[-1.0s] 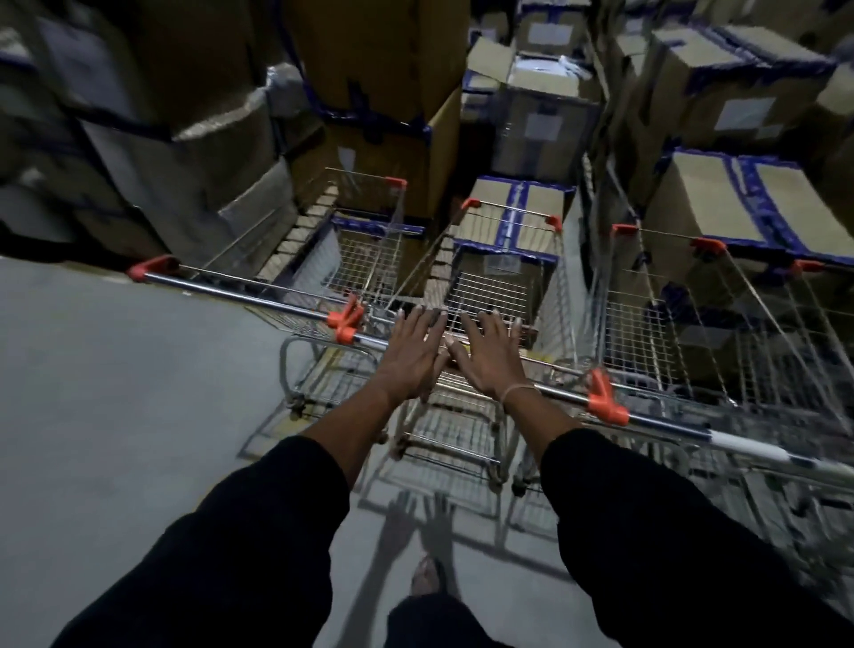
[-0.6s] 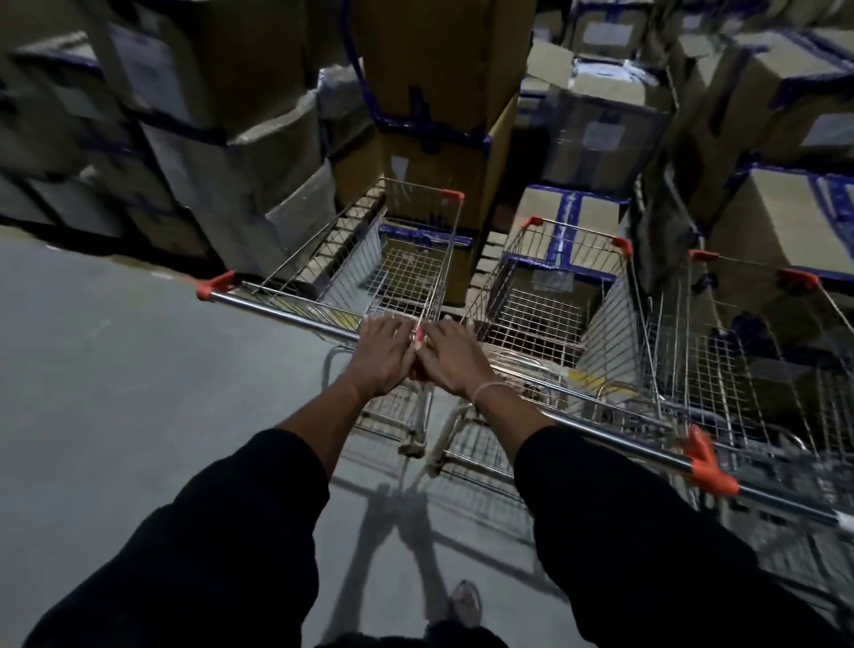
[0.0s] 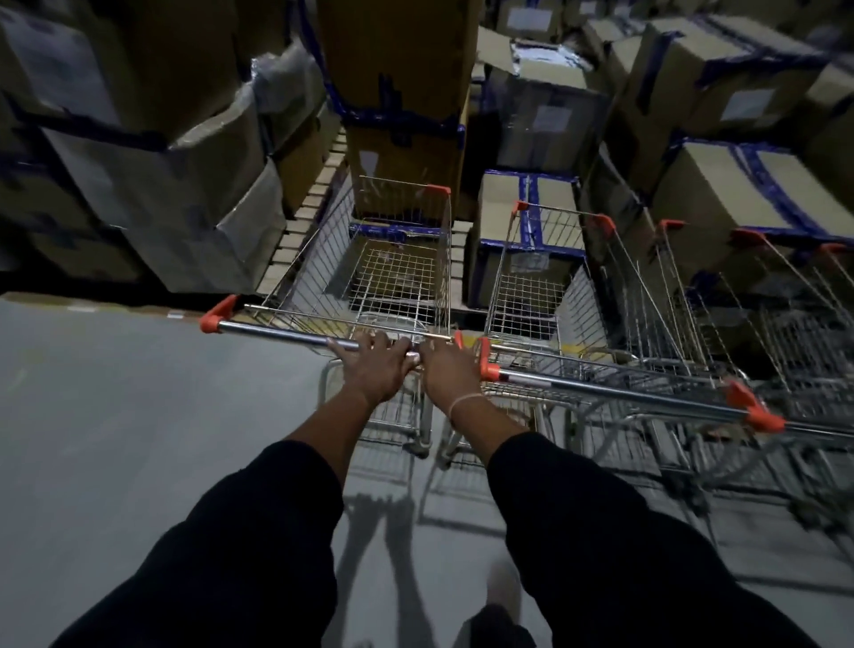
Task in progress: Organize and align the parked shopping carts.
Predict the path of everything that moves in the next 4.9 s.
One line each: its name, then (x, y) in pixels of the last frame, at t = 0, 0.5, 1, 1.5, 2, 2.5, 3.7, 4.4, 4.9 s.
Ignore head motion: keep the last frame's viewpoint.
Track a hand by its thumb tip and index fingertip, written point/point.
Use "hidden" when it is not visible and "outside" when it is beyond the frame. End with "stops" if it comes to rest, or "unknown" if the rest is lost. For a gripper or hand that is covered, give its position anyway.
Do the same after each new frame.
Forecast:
left hand: (416, 358)/(407, 347) (427, 379)/(420, 367) (428, 376)/(412, 361) (427, 379)/(413, 369) (428, 379)/(412, 362) (501, 395)/(501, 351) (576, 407)/(566, 371) (853, 462)/(820, 417) outside
right hand: (431, 363)/(425, 351) (442, 380)/(435, 369) (451, 390)/(438, 359) (455, 386)/(441, 359) (453, 392)/(440, 351) (516, 411)/(530, 361) (641, 412)/(650, 383) outside outside

